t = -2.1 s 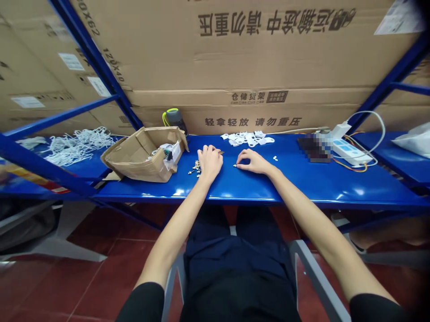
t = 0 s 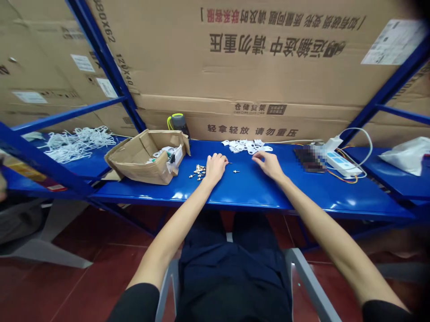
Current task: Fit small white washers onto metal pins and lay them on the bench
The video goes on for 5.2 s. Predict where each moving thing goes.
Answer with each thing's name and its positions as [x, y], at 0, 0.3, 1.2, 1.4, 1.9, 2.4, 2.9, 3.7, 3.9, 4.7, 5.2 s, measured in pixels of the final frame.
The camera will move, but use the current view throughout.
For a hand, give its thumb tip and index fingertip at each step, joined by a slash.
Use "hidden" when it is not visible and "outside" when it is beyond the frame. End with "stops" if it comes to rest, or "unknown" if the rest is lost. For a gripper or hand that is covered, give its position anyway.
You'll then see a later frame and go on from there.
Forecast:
small white washer: [253, 158] [237, 159] stops
left hand: [227, 161]/[227, 164] [229, 160]/[229, 162] [232, 159]/[231, 161] [232, 159]/[231, 161] [235, 162]/[233, 162] [236, 163]/[234, 164] [236, 162]/[236, 163] [235, 159]/[236, 160] [236, 158]/[236, 159] [237, 158]/[235, 156] [235, 159]/[234, 162]
right hand: [253, 158]/[252, 159] [237, 157]/[235, 156] [235, 161]/[237, 159] [236, 161]/[237, 161] [238, 163]/[237, 164] [240, 163]/[238, 163] [237, 162]/[237, 162] [237, 158]/[237, 160] [237, 158]/[237, 160] [236, 159]/[236, 158] [237, 162]/[237, 163]

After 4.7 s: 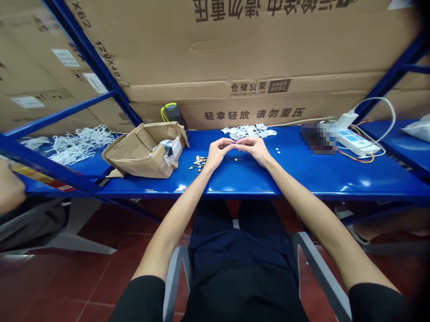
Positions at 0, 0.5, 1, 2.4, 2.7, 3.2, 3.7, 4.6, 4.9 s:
small metal pin: [236, 146] [236, 147] [236, 156] stops
small white washer: [236, 146] [237, 147] [235, 156] stops
small white washer: [277, 149] [277, 149] [277, 149] [277, 149] [273, 147] [266, 144] [247, 149] [238, 147] [238, 147]
left hand: [236, 145]/[234, 143] [235, 147]/[234, 149] [225, 147]/[225, 149] [222, 151]/[228, 147] [227, 151]/[231, 149] [228, 149]/[230, 150] [227, 148]/[228, 150] [232, 148]/[232, 149] [233, 147]/[233, 149]
right hand: [236, 147]/[236, 145] [237, 149]/[238, 150] [238, 156]/[237, 156] [241, 151]/[239, 153] [263, 142]/[261, 141] [269, 149]/[264, 145] [256, 146]/[248, 145] [239, 149]/[237, 146] [238, 148]/[237, 147]

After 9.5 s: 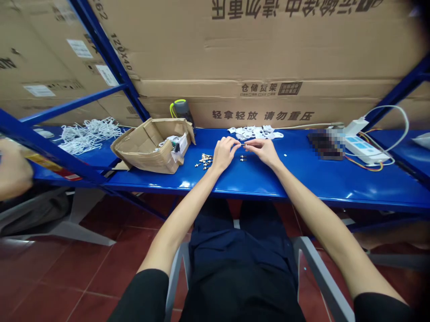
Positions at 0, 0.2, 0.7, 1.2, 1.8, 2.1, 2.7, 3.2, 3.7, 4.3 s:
small metal pin: [243, 145] [242, 145] [242, 145] [243, 146] [243, 150] stops
left hand: [240, 144]/[240, 146] [240, 146]/[239, 147] [240, 145]/[240, 147] [241, 146]/[242, 147] [236, 147]/[240, 146] [230, 148]/[236, 147] stops
right hand: [244, 147]/[244, 145] [244, 147]/[243, 146] [244, 148]/[243, 146] [244, 146]/[244, 147] [245, 150]/[244, 151] [245, 153]/[243, 155] [244, 153]/[242, 154] [246, 155]/[244, 155] stops

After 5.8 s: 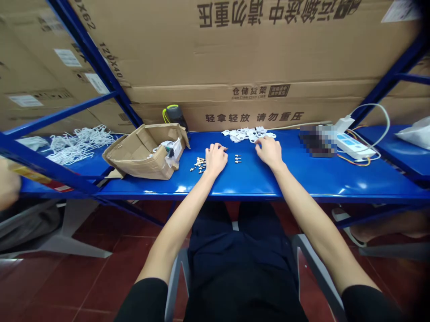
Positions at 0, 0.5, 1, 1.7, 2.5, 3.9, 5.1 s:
small metal pin: [227, 148] [227, 150] [231, 147] [237, 148] stops
small white washer: [278, 156] [278, 156] [265, 151] [239, 148] stops
left hand: [223, 153]/[227, 151] [225, 150]/[226, 152] [228, 147]/[230, 148] [234, 149]/[235, 150] stops
right hand: [256, 145]/[254, 146] [280, 156]/[281, 152] [268, 151]/[265, 151] [238, 149]/[238, 147] [237, 151]/[238, 152] [238, 150]/[238, 148] [236, 153]/[236, 152]

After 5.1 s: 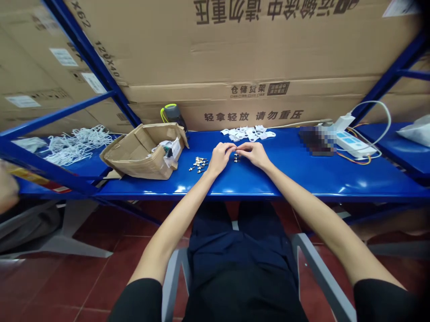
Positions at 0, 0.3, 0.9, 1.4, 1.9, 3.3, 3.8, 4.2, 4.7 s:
left hand: [235, 147]/[237, 149] [235, 144]/[237, 145] [237, 146]/[238, 147] [236, 143]/[235, 146] [239, 147]/[237, 148] [230, 152]/[234, 152] [230, 152]/[234, 152] [229, 151]/[233, 150] [237, 184]/[233, 167]
right hand: [235, 152]/[235, 151] [237, 148]/[238, 145] [236, 149]/[236, 148] [237, 147]/[237, 145] [237, 150]/[237, 148] [240, 152]/[238, 152] [241, 152]/[238, 152] [243, 151]/[239, 151] [252, 183]/[255, 166]

